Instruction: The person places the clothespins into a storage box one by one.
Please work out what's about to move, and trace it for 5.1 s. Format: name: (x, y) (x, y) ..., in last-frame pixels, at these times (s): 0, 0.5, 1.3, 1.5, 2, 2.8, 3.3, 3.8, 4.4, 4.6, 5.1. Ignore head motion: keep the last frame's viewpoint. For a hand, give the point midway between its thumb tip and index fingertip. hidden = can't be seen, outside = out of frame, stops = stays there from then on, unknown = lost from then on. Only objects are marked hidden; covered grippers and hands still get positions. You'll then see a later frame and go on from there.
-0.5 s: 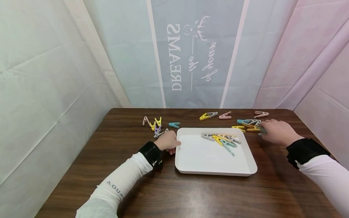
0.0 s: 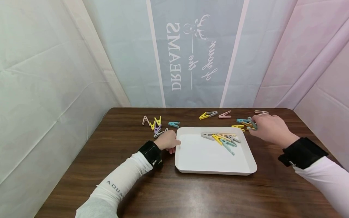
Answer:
mint green clothespin: (252, 125) (241, 129) (234, 147) (233, 148) (234, 149) (240, 152) stops
right hand: (257, 129) (244, 135) (240, 148) (240, 150) (240, 150) (247, 137) (255, 126) (252, 130) stops

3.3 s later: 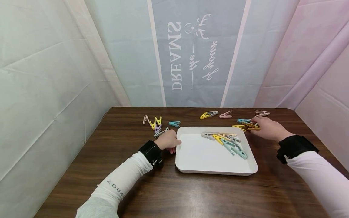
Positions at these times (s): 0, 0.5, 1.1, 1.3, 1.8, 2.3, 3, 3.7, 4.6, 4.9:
orange clothespin: (253, 127) (253, 127) (250, 128) (250, 128) (251, 125) (245, 127) (234, 146) (234, 155) stops
right hand: (256, 127) (253, 130) (254, 132) (254, 133) (255, 131) (246, 132) (234, 153) (235, 163) (237, 161) (236, 157)

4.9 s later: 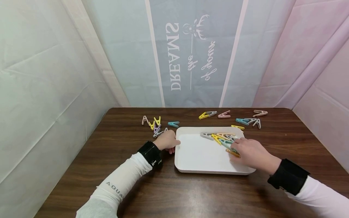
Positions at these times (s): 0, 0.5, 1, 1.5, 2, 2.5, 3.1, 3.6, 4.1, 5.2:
yellow clothespin: (238, 127) (238, 127) (238, 127) (238, 127) (238, 127) (244, 124) (244, 122) (225, 140) (220, 150) (223, 152)
right hand: (235, 156) (242, 137) (251, 128) (246, 130) (245, 131) (251, 128) (251, 127) (232, 145) (227, 153) (229, 154)

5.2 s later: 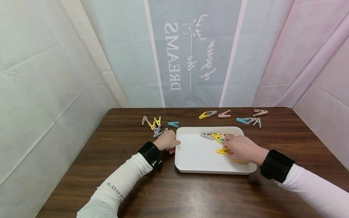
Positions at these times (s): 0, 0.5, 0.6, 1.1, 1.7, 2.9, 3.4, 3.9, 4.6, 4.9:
gray clothespin: (257, 122) (257, 122) (257, 122) (257, 122) (257, 121) (246, 118) (231, 144) (226, 157) (228, 161) (228, 161)
right hand: (229, 153) (244, 130) (250, 127) (265, 125) (262, 126) (253, 123) (233, 148) (233, 161) (236, 165) (236, 165)

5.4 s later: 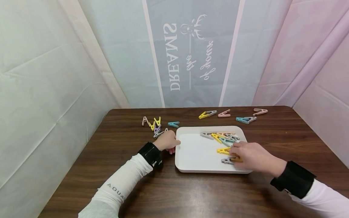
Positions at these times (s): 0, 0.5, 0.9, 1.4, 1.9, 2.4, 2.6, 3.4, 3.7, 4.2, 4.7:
pale pink clothespin: (260, 111) (260, 111) (260, 111) (260, 111) (260, 111) (257, 113) (257, 113) (257, 114) (256, 114) (253, 100) (226, 111)
right hand: (236, 162) (251, 129) (265, 118) (269, 112) (267, 112) (265, 113) (265, 114) (264, 116) (265, 115) (261, 102) (229, 114)

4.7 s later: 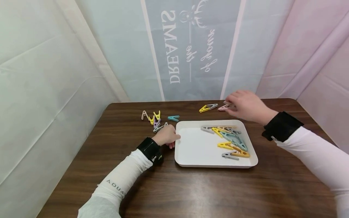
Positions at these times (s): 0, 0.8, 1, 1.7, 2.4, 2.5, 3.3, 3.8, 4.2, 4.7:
pale pink clothespin: (228, 105) (212, 149) (213, 150) (216, 152) (220, 152) stops
right hand: (231, 108) (217, 151) (218, 152) (221, 152) (234, 117) (241, 111) (259, 113) (255, 114) (258, 115) (263, 113)

